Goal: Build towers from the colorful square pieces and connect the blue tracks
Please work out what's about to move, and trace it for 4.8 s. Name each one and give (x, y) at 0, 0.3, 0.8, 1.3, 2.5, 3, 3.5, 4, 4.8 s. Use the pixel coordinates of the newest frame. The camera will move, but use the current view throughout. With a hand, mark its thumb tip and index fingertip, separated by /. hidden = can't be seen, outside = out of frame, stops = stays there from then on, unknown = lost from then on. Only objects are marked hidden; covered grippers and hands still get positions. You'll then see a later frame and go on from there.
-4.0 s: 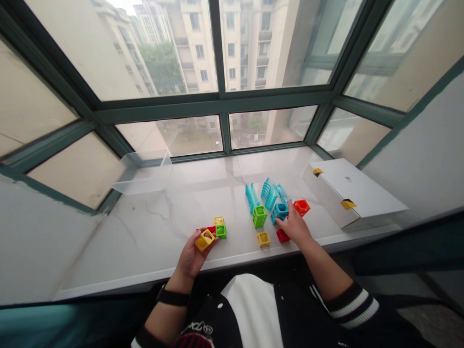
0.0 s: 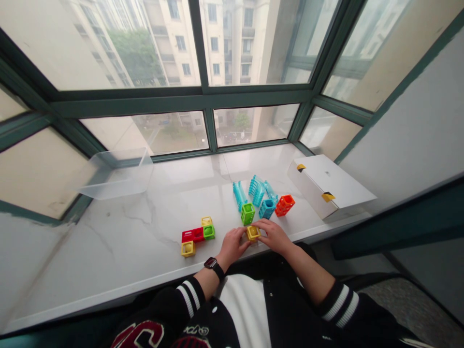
yellow cube block: (188, 248) (188, 248) (188, 248) (188, 249) (173, 254) (191, 242) (214, 232) (221, 233) (244, 230)
left hand: (251, 242)/(249, 232) (251, 242)/(249, 232) (251, 244)/(248, 230) (190, 241)/(183, 231) (175, 254)/(173, 242) (185, 241)/(189, 232) (210, 234)/(213, 225) (218, 240)/(218, 226) (244, 241)/(238, 227)
right hand: (258, 236)/(249, 225) (258, 236)/(250, 226) (258, 236)/(250, 226) (259, 230)/(254, 225) (209, 257)/(200, 241) (203, 254)/(197, 229) (218, 238)/(216, 221) (220, 240)/(216, 220) (247, 238)/(243, 219)

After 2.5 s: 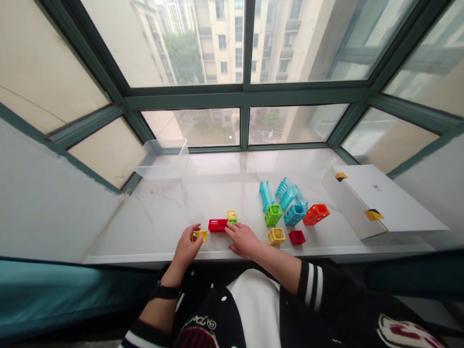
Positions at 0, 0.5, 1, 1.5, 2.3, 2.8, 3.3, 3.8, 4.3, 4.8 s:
yellow cube block: (200, 236) (219, 229) (241, 225) (249, 227) (271, 229) (292, 227) (280, 231) stops
left hand: (201, 236)/(201, 226) (214, 227)/(217, 220) (237, 226)/(239, 218) (244, 233)/(245, 219) (270, 240)/(265, 224) (272, 244)/(269, 225) (274, 243)/(274, 232) stops
right hand: (230, 247)/(223, 230) (227, 242)/(225, 218) (245, 231)/(245, 214) (246, 233)/(245, 213) (272, 238)/(270, 218) (292, 235)/(291, 220) (285, 238)/(283, 223) stops

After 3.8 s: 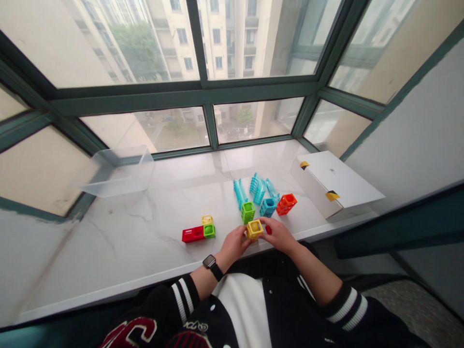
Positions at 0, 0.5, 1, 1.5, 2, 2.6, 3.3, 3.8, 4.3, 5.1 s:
red cube block: (188, 235) (188, 235) (188, 235) (188, 235) (188, 235) (191, 236) (183, 241) (160, 238) (191, 232) (242, 221)
left hand: (252, 240)/(251, 231) (253, 241)/(252, 231) (253, 240)/(251, 231) (238, 238)/(237, 227) (195, 239)/(194, 225) (193, 238)/(199, 230) (186, 242)/(188, 230) (163, 241)/(151, 232) (190, 240)/(182, 223) (243, 230)/(236, 215)
right hand: (260, 235)/(256, 221) (260, 235)/(256, 221) (260, 236)/(255, 221) (260, 236)/(255, 221) (266, 232)/(264, 213) (214, 245)/(205, 238) (211, 256)/(203, 233) (207, 256)/(202, 231) (194, 243)/(191, 217) (240, 230)/(243, 203)

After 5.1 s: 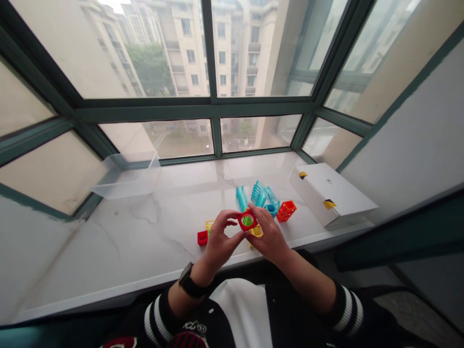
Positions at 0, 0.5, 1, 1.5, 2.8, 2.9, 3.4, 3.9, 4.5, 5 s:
red cube block: (247, 220) (287, 226) (278, 230) (277, 230) stops
left hand: (248, 230)/(241, 216) (281, 260)/(277, 231) (284, 256)/(279, 242) unknown
right hand: (244, 230)/(248, 204) (281, 235)/(288, 217) (275, 238)/(277, 222) (273, 239)/(275, 224) (273, 238)/(279, 221) (277, 234)/(283, 218) (268, 210)/(267, 205) (269, 211)/(268, 206) (241, 231)/(234, 226) (219, 260)/(211, 240)

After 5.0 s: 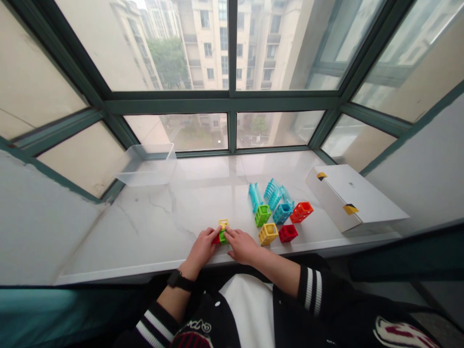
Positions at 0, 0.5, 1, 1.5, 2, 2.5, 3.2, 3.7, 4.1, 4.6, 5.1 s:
red cube block: (216, 238) (210, 239) (207, 226) (227, 224) (253, 225) (298, 216) (294, 226) stops
left hand: (215, 242)/(224, 228) (207, 242)/(216, 226) (210, 229)/(204, 219) (222, 224)/(223, 214) (246, 224)/(247, 218) (275, 241)/(279, 220) (294, 258)/(292, 244) (296, 256)/(295, 244) (296, 256)/(293, 245) (289, 258)/(293, 252) (224, 228)/(217, 220)
right hand: (229, 253)/(222, 233) (231, 257)/(222, 235) (227, 249)/(221, 229) (232, 234)/(232, 214) (247, 234)/(254, 210) (288, 227)/(296, 205) (289, 233)/(293, 219) (288, 234)/(292, 220) (288, 234)/(292, 221) (288, 234)/(293, 220) (297, 232)/(306, 215)

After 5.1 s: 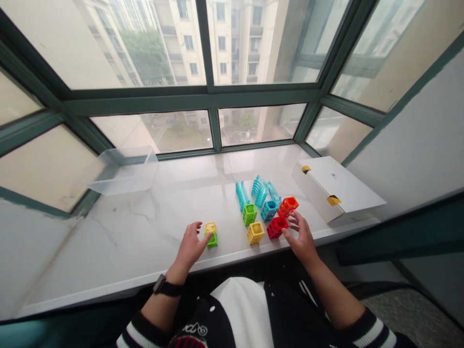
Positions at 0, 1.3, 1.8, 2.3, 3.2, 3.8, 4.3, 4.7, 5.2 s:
yellow cube block: (210, 228) (220, 231) (246, 214) (275, 211) (273, 216) (261, 223) (258, 227) stops
green cube block: (212, 240) (213, 247) (202, 235) stops
left hand: (210, 232)/(203, 224) (210, 246)/(210, 226) (203, 238)/(201, 225) (206, 235)/(209, 221) (254, 241)/(253, 228) stops
right hand: (284, 229)/(292, 211) (219, 237)/(218, 222) (250, 223)/(255, 200) (281, 219)/(282, 204) (280, 223)/(278, 209) (270, 229)/(263, 215) (269, 229)/(259, 216) stops

